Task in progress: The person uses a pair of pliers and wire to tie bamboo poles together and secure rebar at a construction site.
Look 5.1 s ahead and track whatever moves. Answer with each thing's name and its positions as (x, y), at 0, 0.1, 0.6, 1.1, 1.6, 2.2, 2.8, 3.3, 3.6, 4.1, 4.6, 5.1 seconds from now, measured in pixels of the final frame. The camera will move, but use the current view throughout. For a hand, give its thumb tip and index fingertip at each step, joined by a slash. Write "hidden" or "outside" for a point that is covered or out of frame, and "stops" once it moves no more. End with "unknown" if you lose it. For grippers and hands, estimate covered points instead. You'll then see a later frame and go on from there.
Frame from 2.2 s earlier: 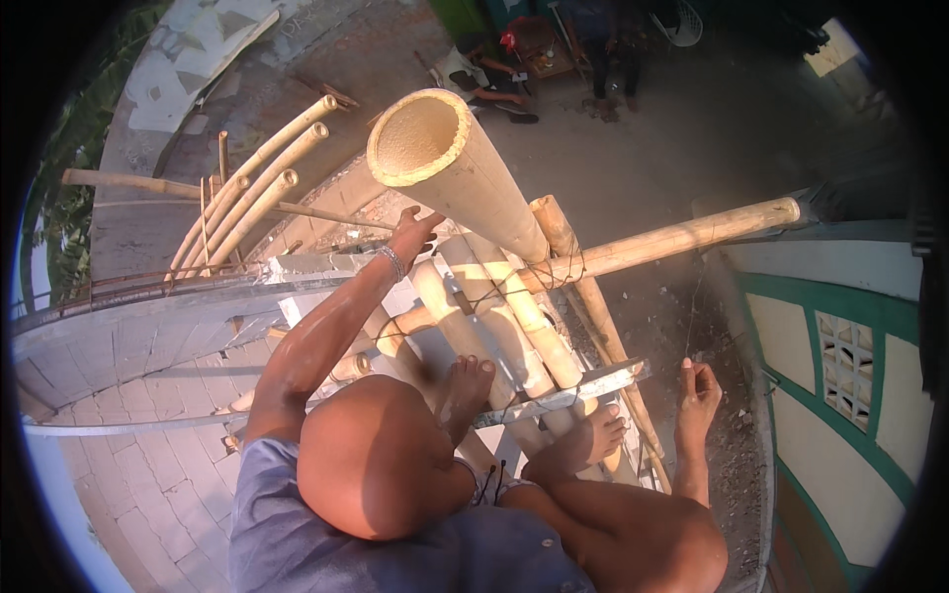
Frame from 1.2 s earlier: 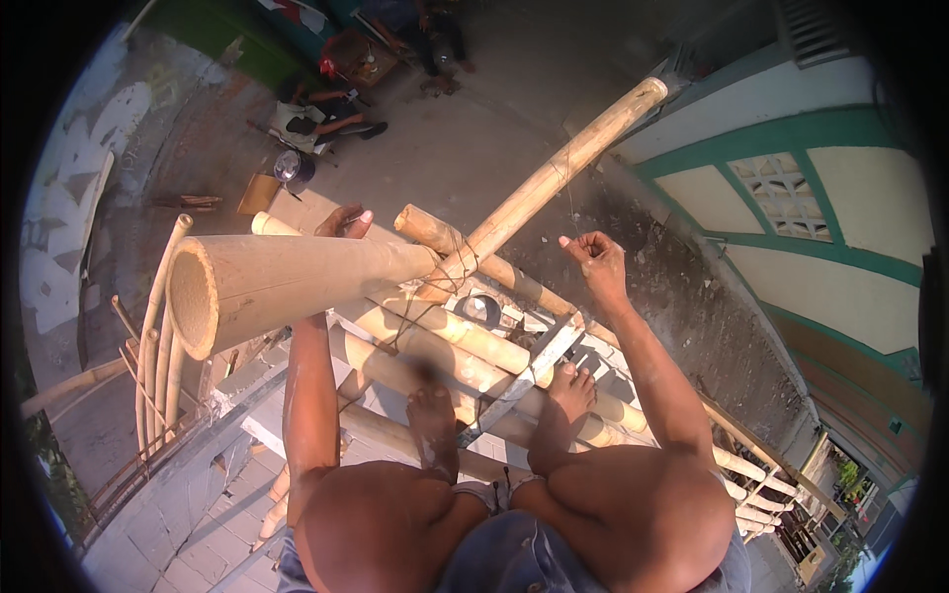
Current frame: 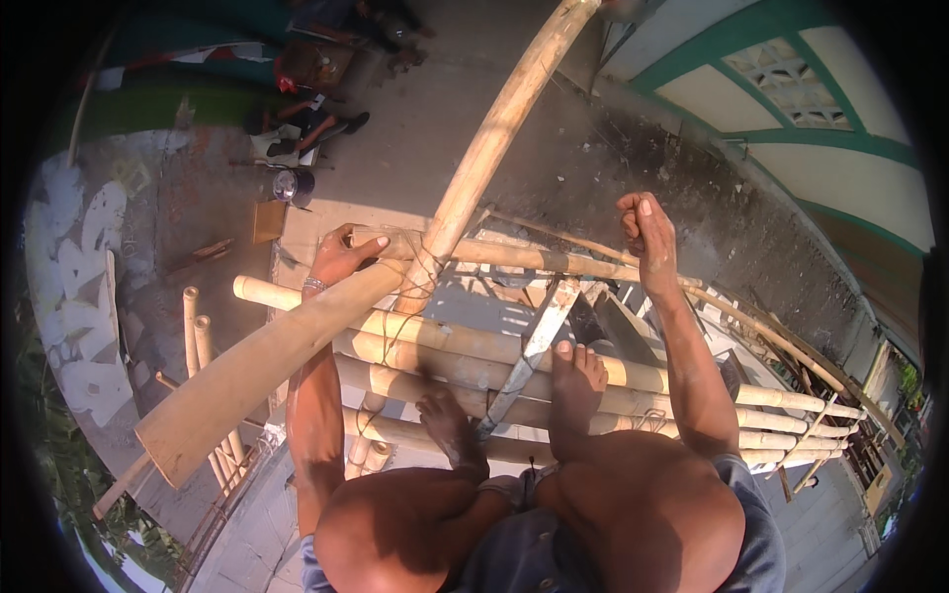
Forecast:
thin strand of tie wire: (611, 156) (634, 155) (654, 181) (657, 164) (668, 247) (639, 310) (557, 250) (451, 186) (456, 191) (420, 220) (394, 210) (407, 223)
left hand: (385, 237)/(367, 233) (388, 234)/(371, 232) (371, 242)/(364, 242) (384, 251)/(377, 252) (391, 222)/(378, 232) (386, 219)/(371, 240) (396, 218)/(385, 229) (387, 246)/(384, 226) (369, 233)/(370, 232) (366, 222)/(366, 177) (368, 212)/(365, 213) (376, 219)/(357, 232)
right hand: (643, 198)/(619, 210) (651, 196)/(626, 211) (668, 225)/(656, 225) (684, 212)/(675, 210) (681, 262)/(681, 272) (660, 343)/(662, 340) (724, 253)/(723, 253) (515, 227)/(521, 230) (518, 240)/(524, 245) (453, 234)/(464, 236) (423, 223)/(432, 218) (466, 240)/(458, 223)

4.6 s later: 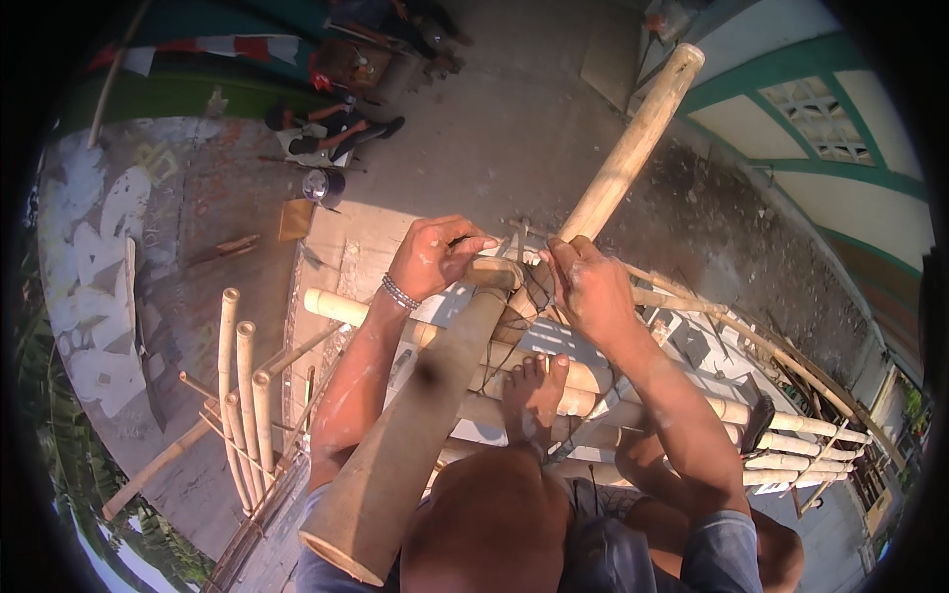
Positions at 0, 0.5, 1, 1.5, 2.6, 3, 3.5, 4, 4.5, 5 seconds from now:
thin strand of tie wire: (519, 245) (524, 258) (575, 224) hidden (588, 229) (670, 216) (582, 243) (555, 254) (489, 241) (471, 257)
left hand: (490, 243)/(483, 243) (492, 250)/(464, 259) (519, 212)/(514, 170) (509, 292)/(481, 256) (511, 266)/(491, 239) (481, 217)/(473, 225) (452, 267)/(442, 248) (457, 261)/(442, 235) (444, 258)/(459, 238) (449, 289)/(454, 288)
right hand: (553, 263)/(558, 259) (582, 281)/(573, 263) (612, 258)/(620, 263) (790, 267)/(780, 263) (618, 291)/(617, 290) (682, 279)/(677, 276) (614, 294)/(611, 287) (610, 286)/(612, 282) (525, 243)/(532, 244) (516, 259)/(514, 255)

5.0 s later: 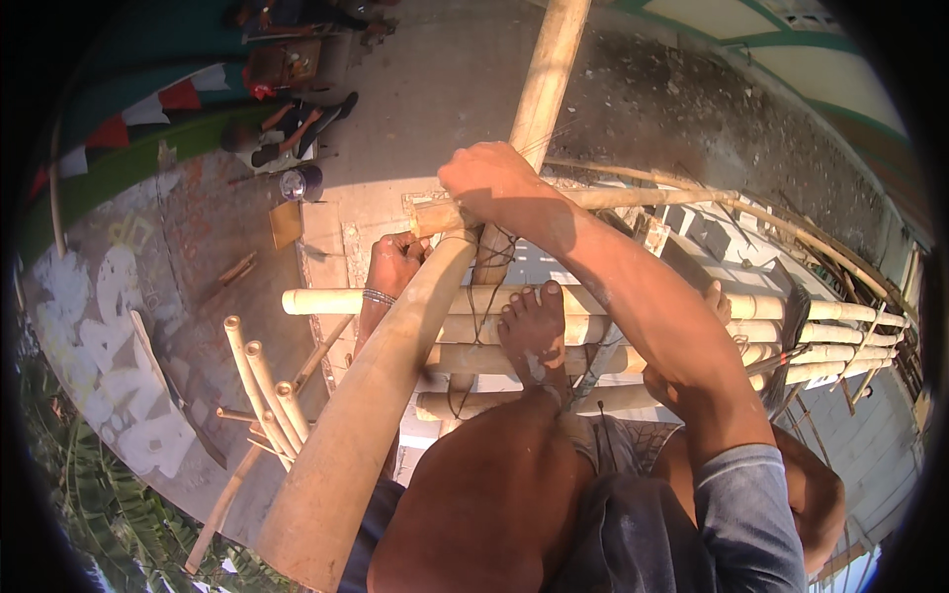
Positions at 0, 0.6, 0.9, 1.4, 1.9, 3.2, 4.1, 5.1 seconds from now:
thin strand of tie wire: (430, 205) (467, 210) (468, 214) (466, 214) (477, 218) (513, 107) hidden hidden
pliers with orange-banded handles: (786, 356) (786, 356) (786, 356) (786, 356) (786, 356) (786, 356) (786, 356) (733, 448)
left hand: (424, 244)/(429, 240) (423, 256)/(428, 256) (424, 270)/(429, 273) (450, 301)/(451, 298) (476, 263)/(482, 259) (510, 189)/(505, 185) (346, 205)/(352, 211) (273, 111)/(264, 116)
right hand: (470, 192)/(469, 189) (501, 212)/(497, 210) (500, 218)/(497, 212) (498, 225)/(490, 212) (510, 257)/(490, 236) (517, 153)/(519, 155) (737, 421)/(751, 432) (706, 435)/(713, 448)

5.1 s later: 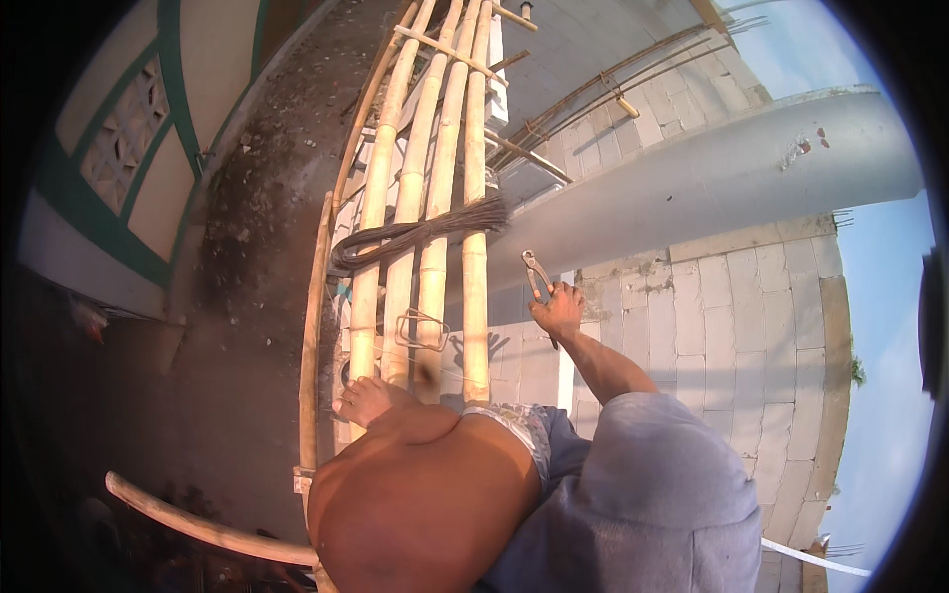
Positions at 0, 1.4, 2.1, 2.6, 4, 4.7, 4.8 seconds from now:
pliers with orange-banded handles: (541, 289) (572, 359) (636, 177) (640, 90) (477, 42) (458, 54) (454, 53)
bundle of dark tie wires: (420, 234) (432, 227) (429, 72) outside (496, 23) (508, 29) (508, 29)
rectangular rebar stirrups: (421, 331) (553, 389) hidden hidden (459, 37) (449, 51) (450, 51)
left hand: outside (369, 293)/(353, 255) (344, 201)/(254, 212) outside (432, 33)/(430, 21) (449, 47)/(447, 51) (455, 44)/(456, 47)
right hand: (537, 302)/(555, 284) (563, 392)/(577, 383) (621, 220)/(632, 227) (620, 109)/(627, 121) (468, 34)/(468, 40) (448, 48)/(448, 59) (445, 48)/(446, 61)

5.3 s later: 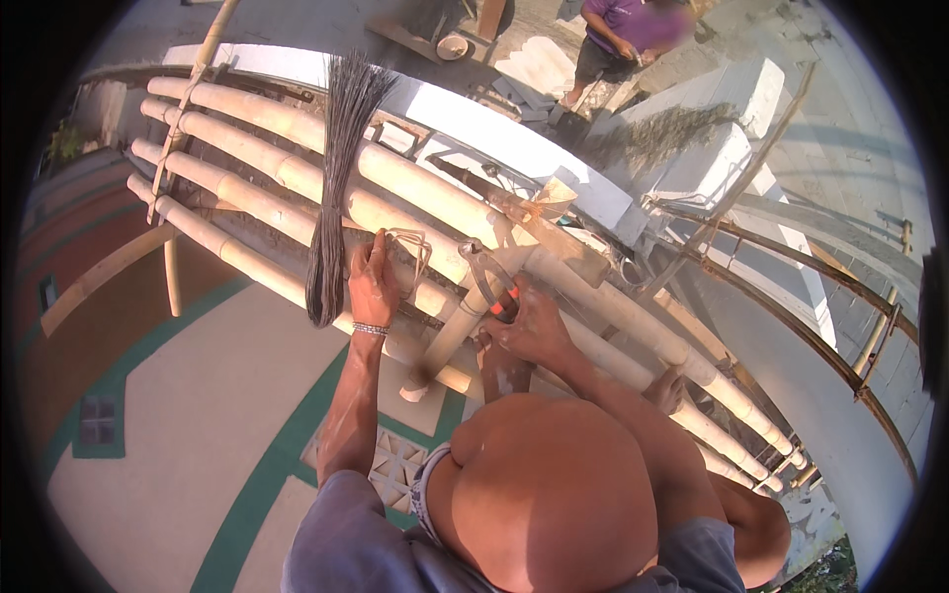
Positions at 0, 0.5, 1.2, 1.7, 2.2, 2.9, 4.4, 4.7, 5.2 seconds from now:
pliers with orange-banded handles: (494, 289) (606, 352) (775, 413) (752, 379) (744, 375) (763, 375) (793, 441) (803, 453) (804, 462)
rectangular rebar stirrups: (406, 259) (428, 272) stops
left hand: (386, 253)/(383, 227) (584, 200)/(598, 151) (825, 358)/(837, 334) (818, 330)/(841, 302) (774, 330)/(774, 301) (736, 413)/(748, 340) (828, 358)/(834, 324) (831, 354)/(826, 327) (823, 358)/(825, 323)
right hand: (495, 322)/(509, 302) (627, 391)/(633, 372) (752, 448)/(760, 422) (731, 409)/(738, 397) (716, 405)/(728, 380) (722, 406)/(738, 373) (777, 486)/(781, 457) (781, 508)/(787, 472) (780, 519)/(787, 464)

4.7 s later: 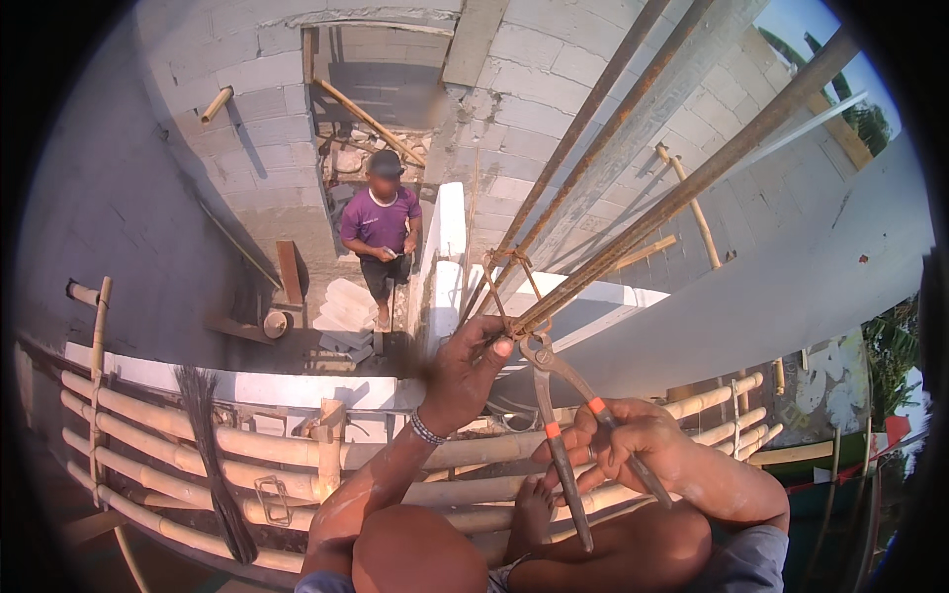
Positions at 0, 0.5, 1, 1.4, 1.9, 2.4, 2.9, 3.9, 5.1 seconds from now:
pliers with orange-banded handles: (571, 415) (575, 418) (570, 422) (577, 416) (578, 409) (582, 398) (584, 404) (587, 393) (567, 409)
left hand: (508, 342)/(507, 331) (516, 350)/(504, 330) (529, 368)/(511, 337) (529, 370)/(503, 332) (536, 375)/(508, 336) (531, 353)/(513, 334) (541, 378)/(512, 328) (562, 375)/(523, 339) (542, 370)/(528, 321)
right hand: (614, 462)/(577, 440) (616, 468)/(562, 436) (619, 467)/(572, 437) (613, 461)/(594, 432) (597, 449)/(582, 436) (612, 434)/(598, 423) (584, 415)/(565, 425) (584, 380)/(570, 415) (571, 400)/(547, 422)

